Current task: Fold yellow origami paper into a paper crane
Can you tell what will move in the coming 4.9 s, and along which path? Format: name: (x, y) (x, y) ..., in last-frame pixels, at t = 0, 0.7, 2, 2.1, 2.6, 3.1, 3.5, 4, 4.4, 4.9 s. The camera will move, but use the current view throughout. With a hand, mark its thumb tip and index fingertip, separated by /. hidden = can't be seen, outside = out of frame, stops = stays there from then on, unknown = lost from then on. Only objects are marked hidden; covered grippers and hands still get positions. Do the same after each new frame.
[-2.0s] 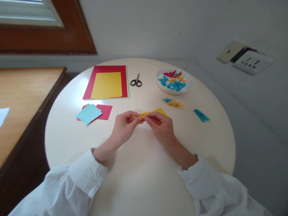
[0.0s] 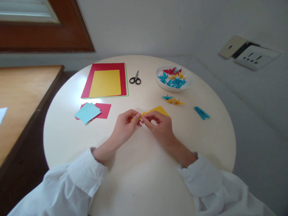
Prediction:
partly folded yellow origami paper: (142, 117) (143, 116) (145, 121) (145, 121) (146, 122) (146, 120) (141, 113) stops
left hand: (143, 114)/(142, 119) (141, 116)/(139, 121) (147, 118)/(145, 126) (146, 118)/(146, 126) (146, 123)/(144, 133) (145, 121)/(139, 130) (142, 114)/(143, 120) (141, 114)/(143, 122) (139, 118)/(143, 116) (140, 117)/(142, 118)
right hand: (142, 118)/(142, 120) (140, 117)/(148, 114) (144, 116)/(151, 124) (144, 116)/(151, 124) (144, 115)/(150, 126) (145, 113)/(150, 124) (141, 117)/(145, 117) (141, 116)/(144, 117) stops

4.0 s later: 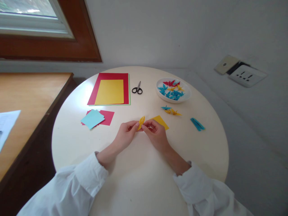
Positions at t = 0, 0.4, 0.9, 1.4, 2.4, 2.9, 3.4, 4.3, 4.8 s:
left hand: (141, 123)/(143, 131) (139, 126)/(143, 125) (141, 126)/(142, 126) (142, 126)/(142, 127) (141, 128)/(143, 129) (142, 126)/(144, 128) (142, 126)/(144, 128) (142, 124)/(142, 124) (141, 124)/(141, 124)

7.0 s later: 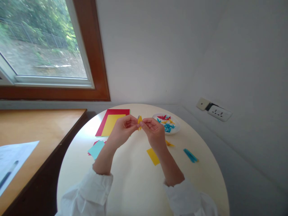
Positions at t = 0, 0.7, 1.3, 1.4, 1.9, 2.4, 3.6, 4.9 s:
partly folded yellow origami paper: (140, 122) (140, 122) (142, 124) (142, 124) (143, 125) (144, 125) (145, 126) (147, 124)
left hand: (142, 126)/(138, 127) (143, 126)/(138, 128) (146, 130)/(141, 127) (146, 130)/(141, 127) (145, 131)/(141, 126) (145, 131)/(141, 127) (144, 135)/(145, 131) (142, 140)/(144, 148)
right hand: (140, 123)/(141, 123) (140, 122)/(141, 121) (141, 123)/(141, 127) (141, 122)/(142, 127) (142, 121)/(143, 125) (143, 121)/(145, 126) (146, 120)/(147, 125) (147, 119)/(149, 125)

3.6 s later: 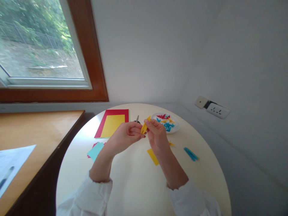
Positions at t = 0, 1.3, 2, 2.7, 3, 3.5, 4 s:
partly folded yellow origami paper: (145, 126) (147, 125) (137, 125) stops
left hand: (144, 136)/(145, 131) (142, 141)/(145, 149) (139, 124)/(132, 123) (138, 124)/(137, 119) (138, 124)/(137, 118) (137, 125)/(137, 124) (133, 127)/(136, 126)
right hand: (145, 120)/(146, 126) (146, 119)/(148, 125) (138, 123)/(137, 120) (138, 123)/(139, 123) (137, 124)/(138, 122) (137, 125)/(138, 124) (139, 126)/(138, 124)

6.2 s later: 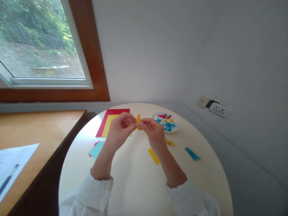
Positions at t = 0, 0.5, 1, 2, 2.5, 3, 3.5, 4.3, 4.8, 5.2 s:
left hand: (141, 124)/(136, 122) (140, 123)/(135, 122) (137, 122)/(128, 124) (139, 122)/(136, 127) (139, 119)/(135, 125) (140, 119)/(136, 125) (141, 121)/(134, 127) (140, 118)/(138, 123) (141, 120)/(138, 127) (140, 119)/(139, 121)
right hand: (139, 122)/(140, 121) (139, 123)/(139, 123) (137, 124)/(137, 124) (134, 126)/(134, 128) (132, 127)/(133, 128) (134, 127)/(136, 131) (137, 125)/(135, 131) (138, 123)/(136, 130) (137, 124)/(135, 130) (141, 122)/(137, 126)

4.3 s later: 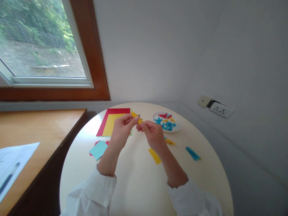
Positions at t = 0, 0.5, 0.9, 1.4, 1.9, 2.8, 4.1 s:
partly folded yellow origami paper: (137, 118) (135, 118) (140, 116) (140, 117) (143, 119) (143, 120) (142, 117)
left hand: (141, 117)/(139, 122) (142, 119)/(139, 126) (142, 118)/(141, 120) (140, 118)/(139, 119) (143, 121)/(141, 120) (144, 121)/(141, 121) (145, 123)/(140, 123)
right hand: (139, 122)/(137, 129) (139, 123)/(136, 129) (142, 121)/(138, 125) (142, 121)/(138, 122) (144, 121)/(144, 120) (145, 122)/(142, 121) (143, 121)/(143, 122)

